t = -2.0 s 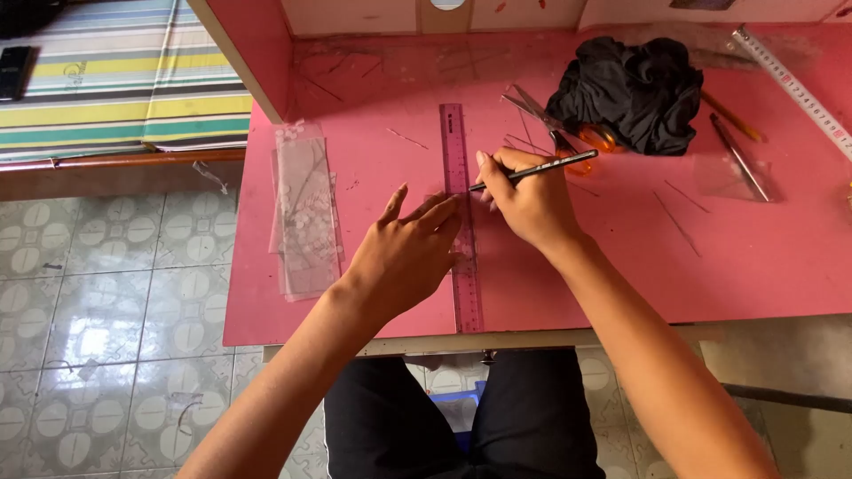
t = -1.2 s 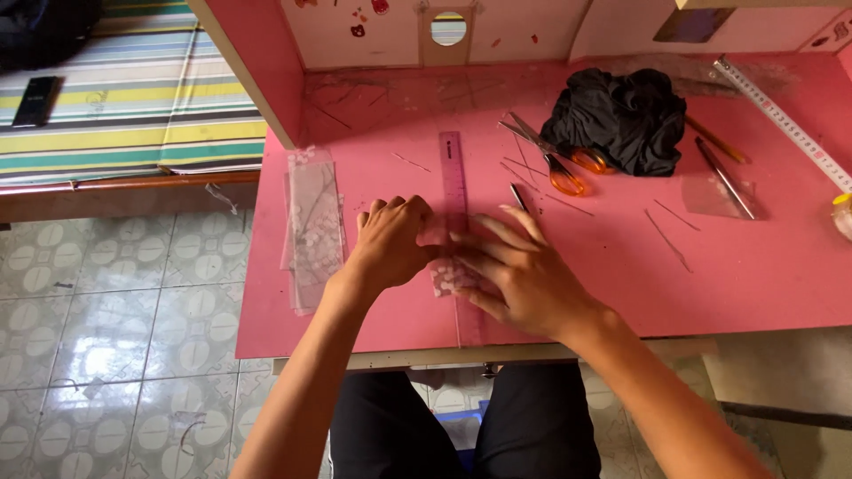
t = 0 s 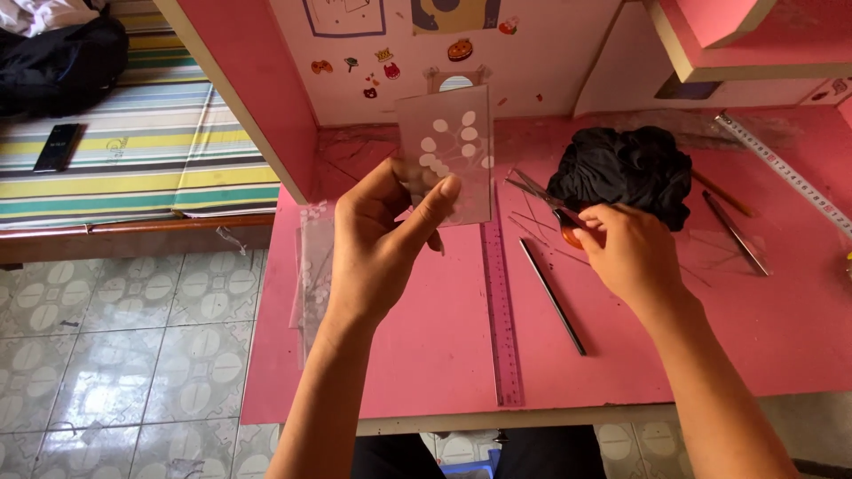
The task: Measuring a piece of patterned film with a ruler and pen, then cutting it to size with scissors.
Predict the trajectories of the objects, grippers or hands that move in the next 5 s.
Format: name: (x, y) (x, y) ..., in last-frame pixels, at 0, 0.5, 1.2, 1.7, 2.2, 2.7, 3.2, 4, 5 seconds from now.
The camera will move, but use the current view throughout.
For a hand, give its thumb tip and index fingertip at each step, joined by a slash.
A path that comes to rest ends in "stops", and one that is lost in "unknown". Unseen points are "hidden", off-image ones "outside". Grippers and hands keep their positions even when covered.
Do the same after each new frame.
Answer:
orange-handled scissors: (556, 206) (559, 210) (501, 149) (494, 179) (497, 185) (495, 185) (496, 186) (494, 189) (490, 192)
short film piece with white dot pattern: (447, 157) (454, 126) (427, 75) (436, 96) (447, 99) stops
left hand: (457, 186)/(447, 192) (465, 158)/(454, 157) (454, 124)/(439, 108) (471, 134)/(453, 135) (482, 139)/(465, 137) (481, 140)/(465, 140) (480, 142)/(465, 138) (480, 140)/(465, 134) (473, 142)/(458, 132)
right hand: (581, 235)/(585, 221) (584, 226)/(587, 214) (474, 172)/(478, 166) (495, 200)/(465, 184) (495, 211)/(472, 193) (495, 209)/(474, 201) (492, 212)/(474, 203) (488, 213)/(473, 210) (484, 218)/(476, 222)

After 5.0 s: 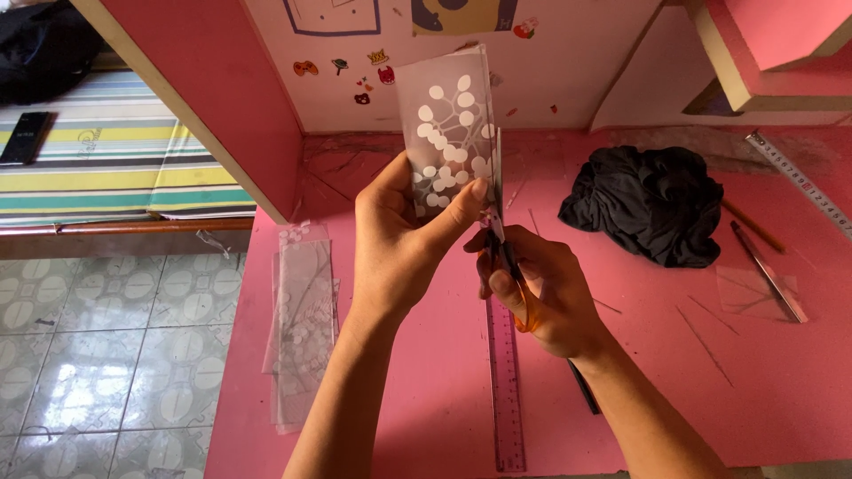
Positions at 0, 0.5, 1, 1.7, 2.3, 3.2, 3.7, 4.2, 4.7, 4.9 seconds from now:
orange-handled scissors: (498, 236) (496, 237) (496, 238) (497, 239) (497, 240) (489, 250) (496, 255) (504, 251) stops
short film piece with white dot pattern: (446, 132) (445, 131) (444, 132) (443, 132) (442, 132) (427, 145) (439, 170) (454, 183) stops
left hand: (482, 187)/(463, 170) (480, 186)/(464, 169) (483, 184)/(465, 171) (481, 185)/(463, 173) (476, 182)/(461, 173) (433, 165)/(426, 172) (467, 183)/(447, 198) (479, 195)/(468, 196) stops
right hand: (491, 274)/(481, 276) (485, 273)/(482, 279) (485, 271)/(474, 264) (481, 269)/(470, 262) (478, 269)/(469, 266) (470, 279)/(468, 283) (485, 288)/(473, 285) (491, 283)/(479, 280) (492, 277)/(480, 273) (494, 278)/(484, 275)

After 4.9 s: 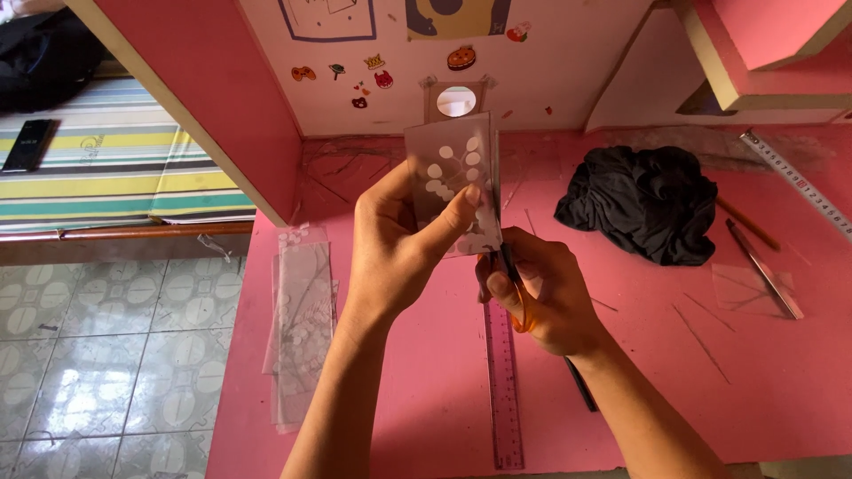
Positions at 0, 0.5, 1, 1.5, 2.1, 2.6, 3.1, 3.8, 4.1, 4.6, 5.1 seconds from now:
orange-handled scissors: (501, 247) (499, 249) (499, 249) (498, 250) (497, 250) (497, 251) (498, 251) (484, 274) (498, 261) stops
short film piece with white dot pattern: (453, 185) (452, 185) (452, 185) (451, 184) (449, 184) (448, 184) (448, 184) (430, 211) (453, 229) stops
left hand: (475, 199)/(464, 200) (476, 195)/(463, 200) (475, 194)/(459, 203) (473, 195)/(460, 201) (473, 194)/(459, 203) (472, 195)/(457, 202) (471, 195)/(455, 204) (444, 168)/(435, 193) (471, 185)/(457, 209) (470, 186)/(455, 213) (469, 193)/(448, 209)
right hand: (488, 276)/(478, 274) (487, 277)/(476, 275) (483, 276)/(475, 274) (481, 274)/(472, 274) (477, 275)/(478, 285) (478, 273)/(478, 286) (478, 273)/(476, 283) (464, 293)/(467, 299) (483, 287)/(472, 286) (483, 285)/(474, 294) (486, 281)/(476, 282)

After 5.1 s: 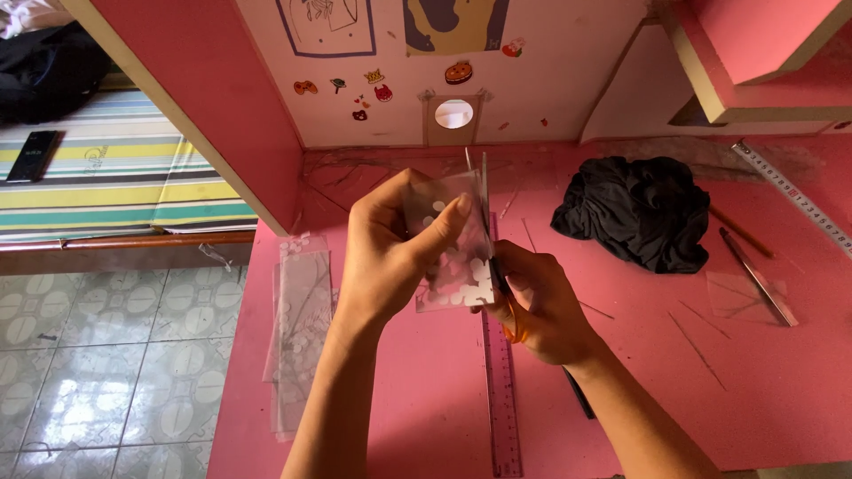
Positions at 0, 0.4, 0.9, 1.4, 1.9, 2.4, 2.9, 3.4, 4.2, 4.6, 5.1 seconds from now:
orange-handled scissors: (494, 262) (500, 258) (500, 257) (500, 257) (498, 257) (497, 257) (519, 224) (520, 219) (511, 220) stops
short film piece with white dot pattern: (449, 242) (457, 249) (459, 249) (458, 248) (459, 248) (459, 249) (457, 228) (435, 194) (447, 160) (409, 164) (399, 165)
left hand: (465, 203)/(445, 218) (478, 211)/(462, 218) (480, 211)/(467, 219) (483, 211)/(469, 220) (481, 211)/(467, 220) (484, 209)/(467, 218) (469, 203)/(454, 211) (442, 188)/(431, 161) (421, 181)/(415, 139) (387, 177)/(383, 160) (392, 194)/(396, 173)
right hand: (482, 289)/(472, 290) (478, 287)/(471, 288) (478, 291)/(477, 284) (474, 292)/(478, 287) (468, 293)/(478, 288) (470, 292)/(482, 293) (502, 229)/(501, 247) (524, 251)/(545, 217) (524, 246)/(535, 217) (527, 238)/(530, 215) (536, 235)/(534, 223)

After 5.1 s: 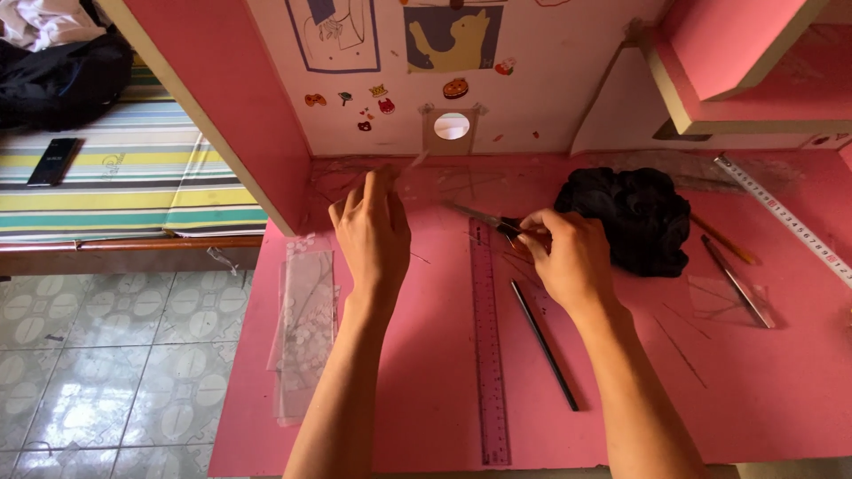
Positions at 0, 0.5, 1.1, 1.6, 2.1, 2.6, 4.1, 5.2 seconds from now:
pink transparent ruler: (487, 338) (487, 338) (487, 338) (487, 338) (487, 338) (487, 338) (481, 349) (467, 335)
orange-handled scissors: (503, 225) (527, 241) (521, 234) (503, 248) stops
short film piece with white dot pattern: (399, 170) hidden hidden (453, 186) stops
long film strip with leaf pattern: (309, 331) (309, 331) (294, 311) (403, 364) (408, 361) (398, 364) (390, 409) (390, 390)
left hand: (392, 196)/(396, 177) (416, 215)/(429, 183) (255, 289)/(303, 273) (322, 374)/(430, 356) (294, 399)/(308, 392) (255, 380)/(286, 363) (432, 469)/(424, 410) (441, 417)/(446, 385)
right hand: (525, 238)/(523, 226) (550, 250)/(559, 242) (546, 243)/(549, 232) (460, 350)/(460, 349) (554, 323)/(536, 326) (621, 325)/(539, 324) outside/(477, 460) outside/(467, 466)

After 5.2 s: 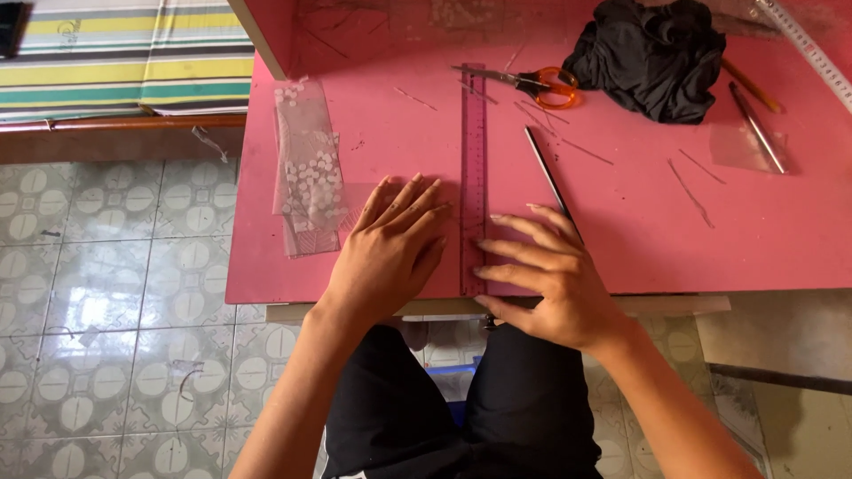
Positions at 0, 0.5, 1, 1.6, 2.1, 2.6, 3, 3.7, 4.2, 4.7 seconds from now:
pink transparent ruler: (474, 180) (470, 180) (470, 175) (471, 169) (472, 168) (473, 169) (481, 165) (489, 154) (487, 165) (481, 177)
long film strip with leaf pattern: (399, 213) (399, 215) (401, 205) (403, 201) (404, 201) (410, 254) (359, 256) (400, 171) (407, 175) (408, 168)
left hand: (451, 237)/(456, 208) (450, 237)/(459, 207) (454, 231)/(456, 204) (455, 227)/(455, 199) (454, 228)/(458, 193) (429, 317)/(420, 254) (389, 221)/(377, 199) (286, 154)/(254, 140) (448, 214)/(461, 180) (457, 199)/(458, 181)
right hand: (477, 296)/(476, 276) (477, 295)/(479, 279) (471, 294)/(482, 278) (475, 286)/(481, 274) (476, 284)/(482, 273) (473, 283)/(478, 265) (491, 292)/(487, 254) (495, 261)/(487, 240) (483, 269)/(481, 249) (477, 291)/(480, 273)

